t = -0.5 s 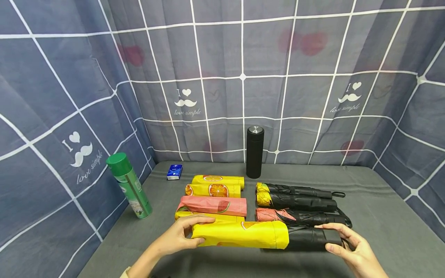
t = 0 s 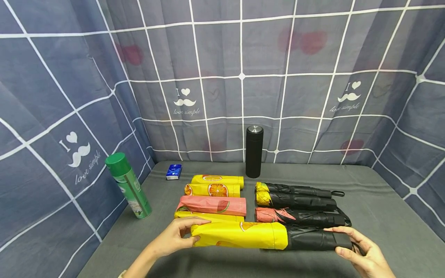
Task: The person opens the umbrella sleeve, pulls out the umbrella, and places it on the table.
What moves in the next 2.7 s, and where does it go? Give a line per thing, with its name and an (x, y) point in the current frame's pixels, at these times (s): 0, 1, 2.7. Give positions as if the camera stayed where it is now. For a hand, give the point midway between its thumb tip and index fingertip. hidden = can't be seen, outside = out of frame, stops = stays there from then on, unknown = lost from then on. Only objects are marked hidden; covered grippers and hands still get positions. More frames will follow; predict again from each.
yellow orange-print umbrella sleeve: (240, 236) (222, 233) (207, 244)
black folded umbrella with yellow tip: (296, 239) (306, 240) hidden
left hand: (202, 234) (184, 227) (175, 233)
right hand: (334, 240) (352, 245) unknown

